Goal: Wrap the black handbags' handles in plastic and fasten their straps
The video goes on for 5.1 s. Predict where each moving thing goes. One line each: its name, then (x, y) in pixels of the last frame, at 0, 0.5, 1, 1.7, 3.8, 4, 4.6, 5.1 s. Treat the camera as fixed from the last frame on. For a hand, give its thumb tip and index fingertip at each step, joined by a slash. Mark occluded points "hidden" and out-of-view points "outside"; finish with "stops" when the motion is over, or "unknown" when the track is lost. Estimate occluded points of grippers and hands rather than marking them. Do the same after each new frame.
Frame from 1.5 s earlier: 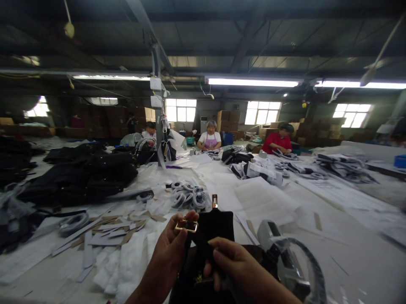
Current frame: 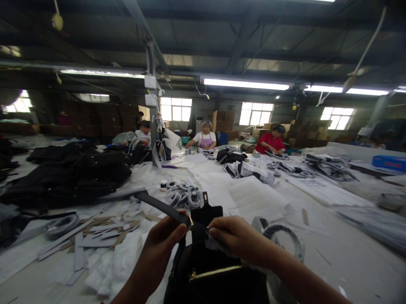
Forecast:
black handbag: (213, 272) (212, 271) (209, 269) (204, 265) outside (198, 297) (199, 295) (196, 301)
left hand: (188, 224)/(186, 213) (172, 220)/(173, 212) (169, 218)/(169, 208) (161, 220)/(167, 212) unknown
right hand: (209, 232)/(209, 242) (253, 243)/(263, 256) (245, 225)/(253, 243) (236, 221)/(246, 236) (180, 236)/(171, 227) (204, 207)/(206, 205) (207, 212)/(209, 214) (188, 224)/(188, 229)

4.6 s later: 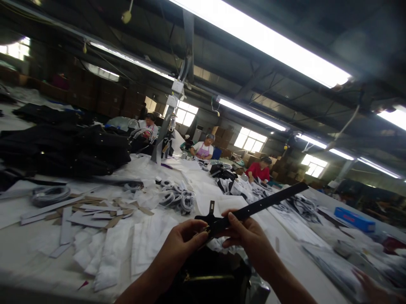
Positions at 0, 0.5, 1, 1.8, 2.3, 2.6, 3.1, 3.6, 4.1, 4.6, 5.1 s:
black handbag: (213, 274) (210, 278) (214, 269) (225, 268) (223, 284) (218, 291) (221, 295) (226, 299) (228, 292) stops
left hand: (211, 231)/(209, 227) (213, 231)/(207, 224) (200, 245)/(199, 226) (197, 250)/(194, 238) (194, 255)/(192, 245) (206, 271)/(199, 237) (205, 259)/(205, 246) (208, 267)/(205, 250) (209, 262)/(208, 249) (205, 267)/(206, 252) (210, 267)/(211, 254)
right hand: (228, 212)/(223, 216) (212, 218)/(208, 223) (249, 167)/(241, 159) (231, 208)/(237, 220) (212, 239)/(225, 248) (218, 203)/(219, 216) (238, 232)/(230, 231) (239, 257)/(230, 246) (248, 240)/(241, 236) (237, 246)/(227, 242) (242, 249)/(236, 243)

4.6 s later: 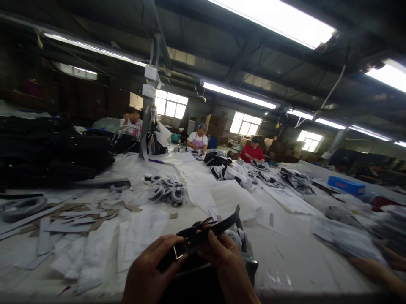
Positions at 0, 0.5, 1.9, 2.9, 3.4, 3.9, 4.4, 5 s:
black handbag: (197, 277) (199, 277) (195, 270) (207, 262) (200, 261) (199, 261) (197, 266) (197, 270)
left hand: (182, 255)/(182, 241) (184, 255)/(186, 242) (189, 243)/(182, 246) (182, 246)/(180, 236) (177, 242)/(175, 230) (174, 243)/(173, 230) (173, 244)/(171, 230) (177, 248)/(176, 233)
right hand: (210, 231)/(203, 227) (215, 233)/(213, 227) (207, 221)/(200, 218) (233, 164)/(220, 170) (209, 217)/(217, 230) (208, 216)/(217, 227) (211, 217)/(219, 225) (189, 232)/(195, 237)

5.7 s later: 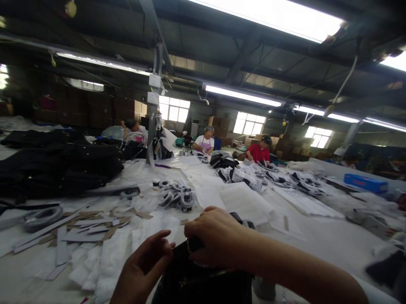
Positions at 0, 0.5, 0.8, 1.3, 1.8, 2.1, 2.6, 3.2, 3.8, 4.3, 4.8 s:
black handbag: (206, 279) (209, 274) (212, 275) (210, 273) (212, 280) (209, 294) (198, 296) (200, 290) (198, 294) (196, 301) outside
right hand: (195, 258)/(195, 242) (195, 248)/(193, 233) (195, 252)/(190, 235) (200, 223)/(190, 195) (199, 218)/(192, 194) (184, 244)/(178, 232) (180, 251)/(174, 248) (163, 236)/(170, 239) (181, 252)/(183, 258) (177, 256)/(168, 250) (166, 266)/(166, 258)

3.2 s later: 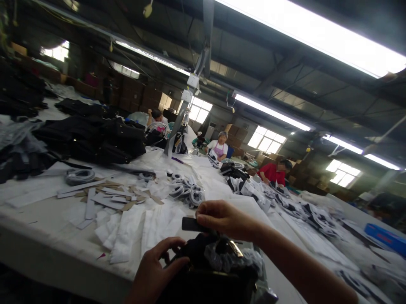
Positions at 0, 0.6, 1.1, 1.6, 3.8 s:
black handbag: (216, 279) (211, 282) (207, 288) (203, 290) (221, 277)
left hand: (187, 255)/(185, 244) (191, 257)/(188, 236) (187, 263)/(186, 240) (188, 258)/(186, 240) unknown
right hand: (197, 220)/(198, 226) (201, 241)/(201, 247) (196, 243)/(187, 235) (185, 249)/(183, 242) (221, 226)/(215, 202)

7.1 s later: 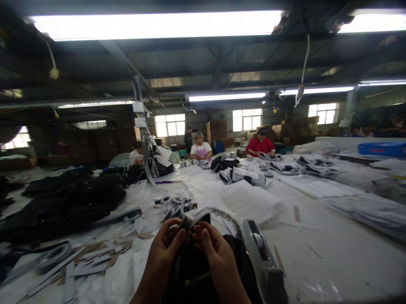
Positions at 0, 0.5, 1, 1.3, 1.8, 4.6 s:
black handbag: (206, 270) (216, 267) (213, 274) (214, 279) (214, 283) (224, 273)
left hand: (187, 231)/(182, 224) (190, 250)/(188, 247) (193, 221)/(197, 246) (195, 240)/(196, 250) (184, 256)/(185, 247) (179, 257)/(181, 256)
right hand: (204, 230)/(196, 227) (192, 247)/(185, 240) (175, 265)/(167, 266) (180, 265)/(172, 258) unknown

